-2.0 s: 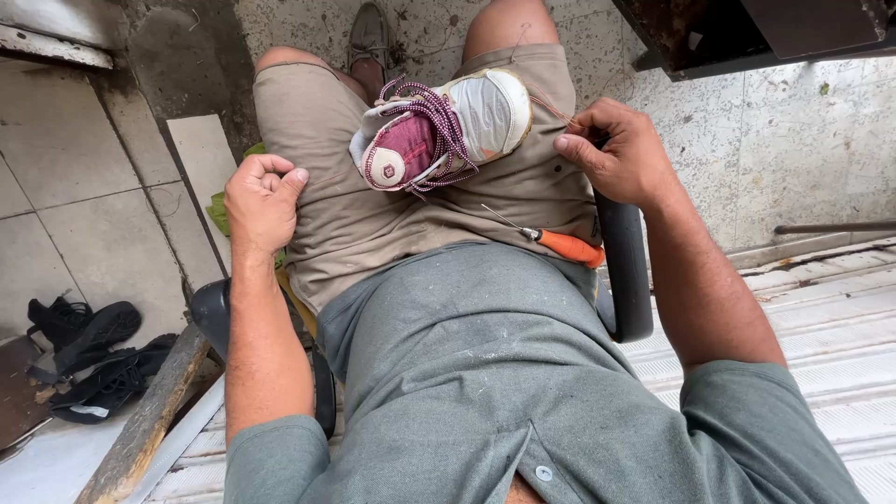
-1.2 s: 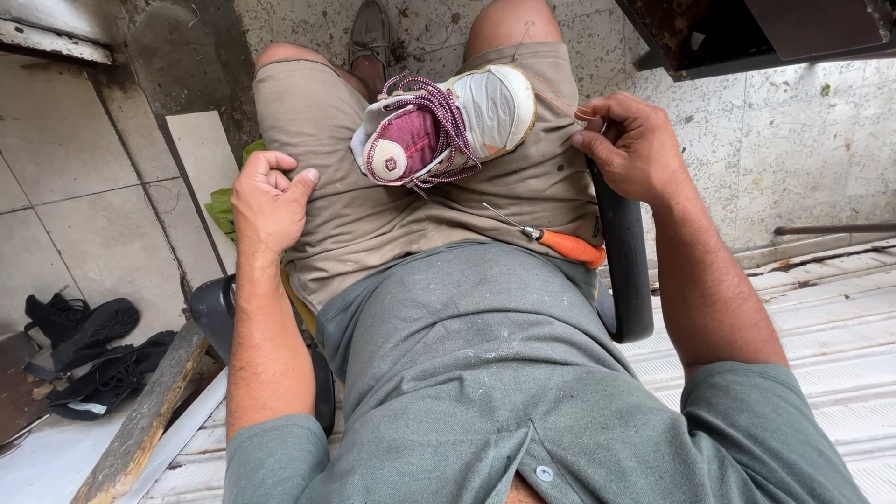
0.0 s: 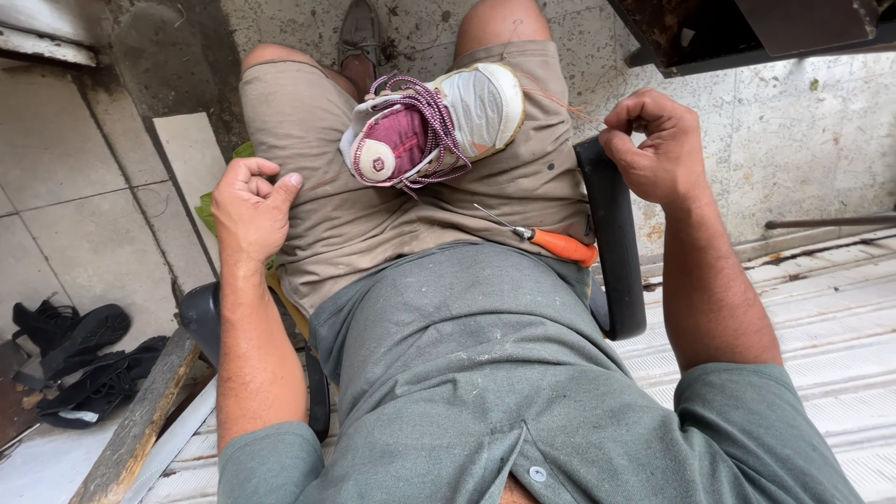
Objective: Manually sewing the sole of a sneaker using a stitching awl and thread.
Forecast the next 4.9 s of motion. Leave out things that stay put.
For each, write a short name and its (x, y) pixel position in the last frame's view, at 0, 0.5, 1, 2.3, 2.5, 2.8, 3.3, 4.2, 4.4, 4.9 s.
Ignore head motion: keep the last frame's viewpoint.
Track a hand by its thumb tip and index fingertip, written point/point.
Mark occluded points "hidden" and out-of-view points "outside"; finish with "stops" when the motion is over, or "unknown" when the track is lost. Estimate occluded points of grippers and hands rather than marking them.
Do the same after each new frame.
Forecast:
thin orange thread: (563, 105) (578, 115) (579, 105) (557, 84) (547, 81) stops
left hand: (294, 178)/(276, 175) (290, 181)/(267, 170) (318, 183)/(299, 173) (364, 187)/(341, 198) (361, 199)/(335, 173) (354, 184)/(331, 196) (361, 199)/(345, 185) (269, 186)/(287, 204) (218, 167)/(254, 185) (248, 118)/(272, 150)
right hand: (612, 132)/(611, 130) (611, 138)/(607, 131) (605, 131)/(599, 111) (624, 100)/(612, 111) (611, 99)/(607, 111) (621, 102)/(617, 112) (622, 95)/(621, 104) (613, 105)/(609, 117) (619, 104)/(612, 114) (660, 80)/(642, 86)

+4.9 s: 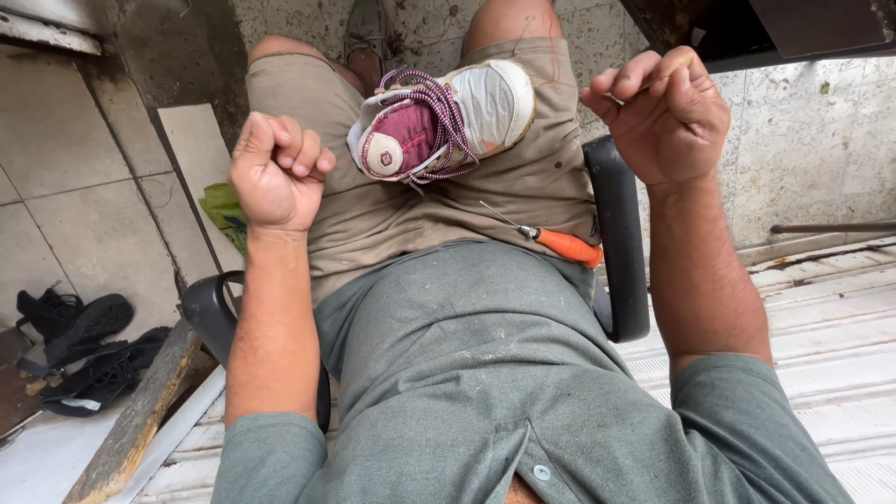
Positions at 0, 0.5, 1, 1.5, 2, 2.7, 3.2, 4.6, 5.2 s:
thin orange thread: (557, 83) (568, 102) (563, 99) (543, 93) (536, 86) (527, 95) (532, 101) (546, 101) (510, 148)
left hand: (259, 114)/(283, 147) (235, 118)/(224, 154) (121, 151)/(143, 174) (261, 168)/(230, 128) (349, 140)/(357, 115) (315, 148)/(333, 168) (280, 136)/(271, 165) (392, 182)/(387, 99) (478, 142)/(453, 72)
right hand: (676, 82)/(657, 88) (646, 33)/(646, 70) (597, 62)/(610, 86) (548, 103)/(572, 103) (532, 95)/(555, 100) (537, 97)/(574, 100) (509, 115)/(565, 115) (547, 110)/(580, 120) (547, 254)/(554, 234)

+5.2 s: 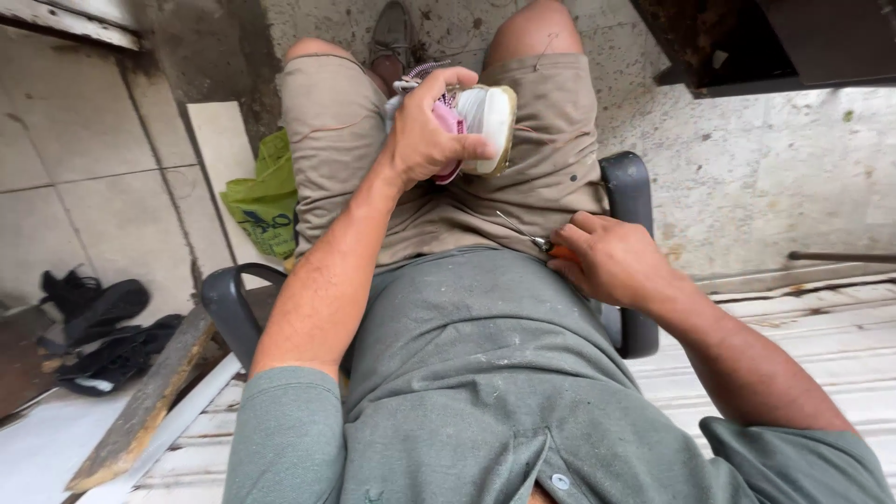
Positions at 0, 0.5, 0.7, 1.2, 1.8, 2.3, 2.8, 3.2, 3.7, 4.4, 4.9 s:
white and pink sneaker: (462, 129) (440, 150) (439, 147) (440, 150) (439, 150) (441, 151) (444, 153) (443, 154) (445, 159) (446, 166) (448, 184)
orange-handled stitching awl: (560, 252) (567, 263) (584, 246) (543, 225) (532, 221) (537, 215) (540, 217) (541, 217) (543, 223) (546, 235) (558, 272)
left hand: (492, 150)/(472, 81) (429, 167)/(443, 104) (426, 163)/(443, 102) (427, 169)/(443, 106) (428, 167)/(442, 106) (427, 167)/(443, 106) (430, 169)/(446, 109) (430, 171)/(447, 108) (431, 189)/(445, 116) (440, 206)/(446, 128) (463, 265)/(462, 171)
right hand: (554, 264)/(562, 245) (573, 282)/(548, 249) (594, 269)/(569, 218) (547, 245)/(542, 221) (533, 243)/(531, 213) (545, 232)/(533, 206) (552, 228)/(536, 207) (552, 230)/(538, 208) (552, 235)/(536, 217) (556, 247)/(544, 225) (566, 282)/(550, 261)

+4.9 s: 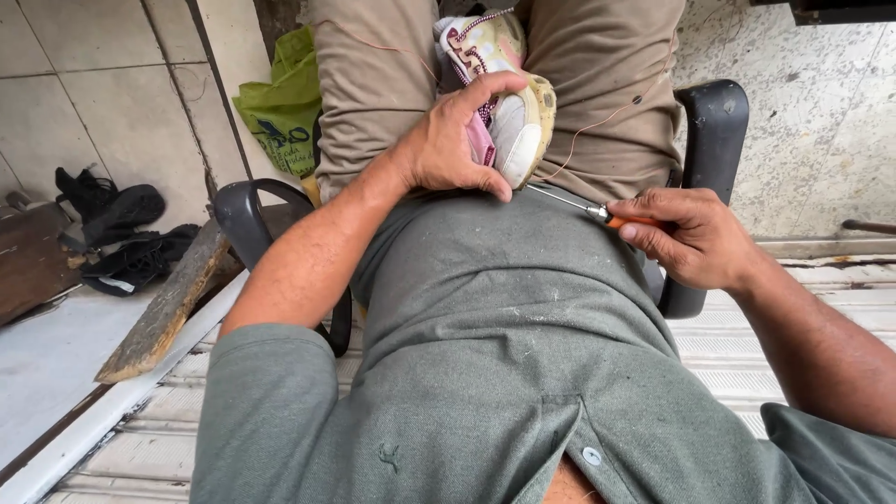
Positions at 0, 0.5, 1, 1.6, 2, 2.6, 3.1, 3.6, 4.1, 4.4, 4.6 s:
orange-handled stitching awl: (616, 220) (606, 220) (601, 220) (600, 219) (596, 221) (594, 217) (597, 215) (596, 215) (593, 215) (597, 213) (614, 206)
left hand: (509, 202)/(522, 85) (505, 197)/(522, 82) (506, 193)/(522, 82) (501, 190)/(521, 81) (503, 188)/(521, 81) (503, 183)/(521, 78) (503, 185)/(521, 81) (506, 181)/(522, 78) (503, 181)/(520, 82) (508, 180)/(520, 79) (519, 182)/(528, 75)
right hand: (626, 233)/(610, 206) (612, 232)/(600, 207) (606, 232)/(596, 213) (600, 229)/(591, 212) (600, 228)/(589, 211) (598, 224)/(587, 212) (597, 224)/(589, 203) (598, 221)/(588, 209) (593, 226)/(599, 225) (596, 220)/(592, 207) (615, 221)/(609, 192)

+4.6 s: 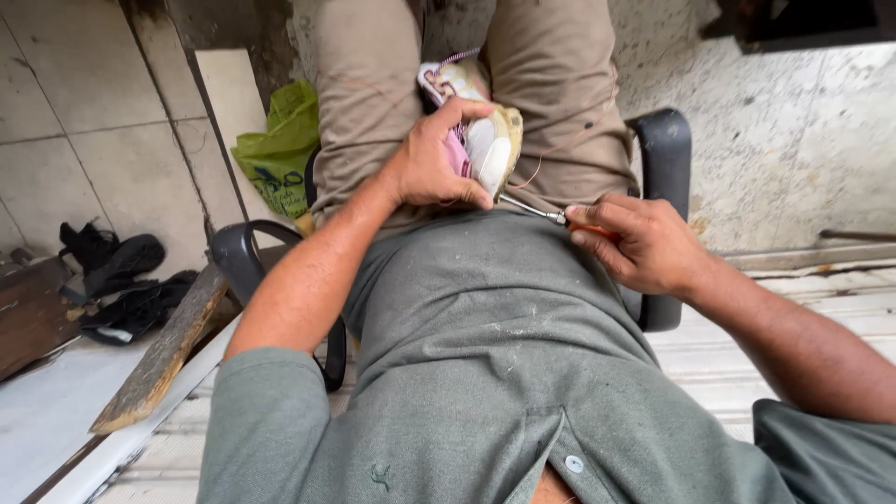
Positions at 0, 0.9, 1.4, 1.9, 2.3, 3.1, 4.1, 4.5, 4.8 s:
white and pink sneaker: (476, 129) (486, 154) (509, 160) (504, 164) (497, 164) (494, 158) stops
orange-handled stitching awl: (575, 224) (644, 223) (677, 229) (674, 245) (662, 246) (651, 254) (656, 234) stops
left hand: (489, 208)/(489, 114) (456, 172)/(467, 173) (501, 202)/(551, 178) (518, 213)/(565, 179) (518, 212)/(558, 177) (525, 210)/(557, 178) (503, 191)/(551, 156) (502, 191)/(546, 159) (498, 189)/(543, 155)
right hand: (577, 237)/(570, 212) (646, 225)/(630, 214) (673, 234)/(660, 223) (668, 250)/(657, 238) (659, 250)/(646, 241) (639, 263)/(633, 248) (649, 236)/(636, 224) (647, 230)/(638, 220) (646, 226)/(637, 219)

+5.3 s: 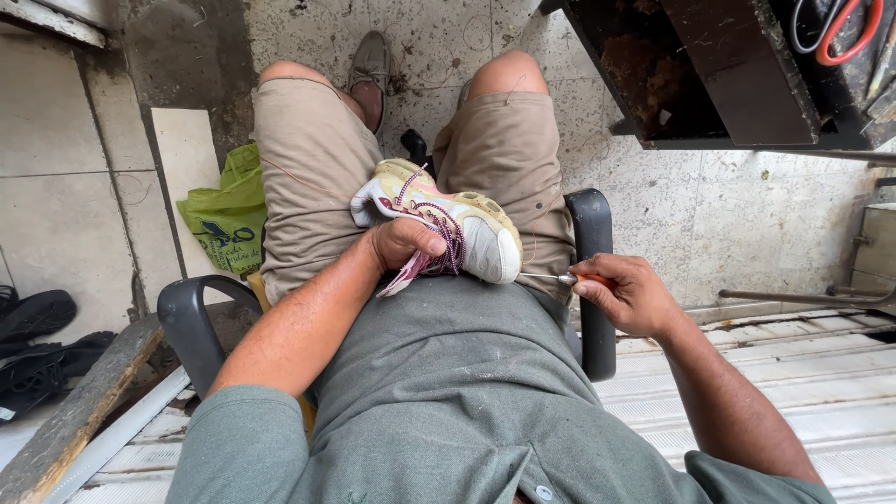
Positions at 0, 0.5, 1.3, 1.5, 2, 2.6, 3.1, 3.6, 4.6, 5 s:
white and pink sneaker: (440, 223) (439, 201) (443, 202) (443, 209) (448, 236) (448, 229) stops
orange-handled stitching awl: (584, 281) (590, 231) (595, 227) (591, 244) (587, 320) (576, 323) (585, 307) (583, 305) (576, 319) (577, 310)
left hand: (452, 248)/(491, 219) (442, 201)/(482, 164) (446, 205)/(483, 166) (450, 219)/(490, 183) (457, 269)/(500, 236) (468, 264)/(502, 236) (465, 256)/(500, 227) (462, 253)/(500, 225) (461, 259)/(496, 231) (464, 260)/(498, 231)
right hand: (577, 280)/(570, 275) (582, 232)/(577, 222) (583, 226)/(578, 221) (585, 238)/(572, 234) (589, 327)/(568, 321) (572, 327)/(554, 315) (577, 310)/(568, 301) (577, 304)/(569, 286) (574, 306)/(556, 328) (563, 319)/(550, 304)

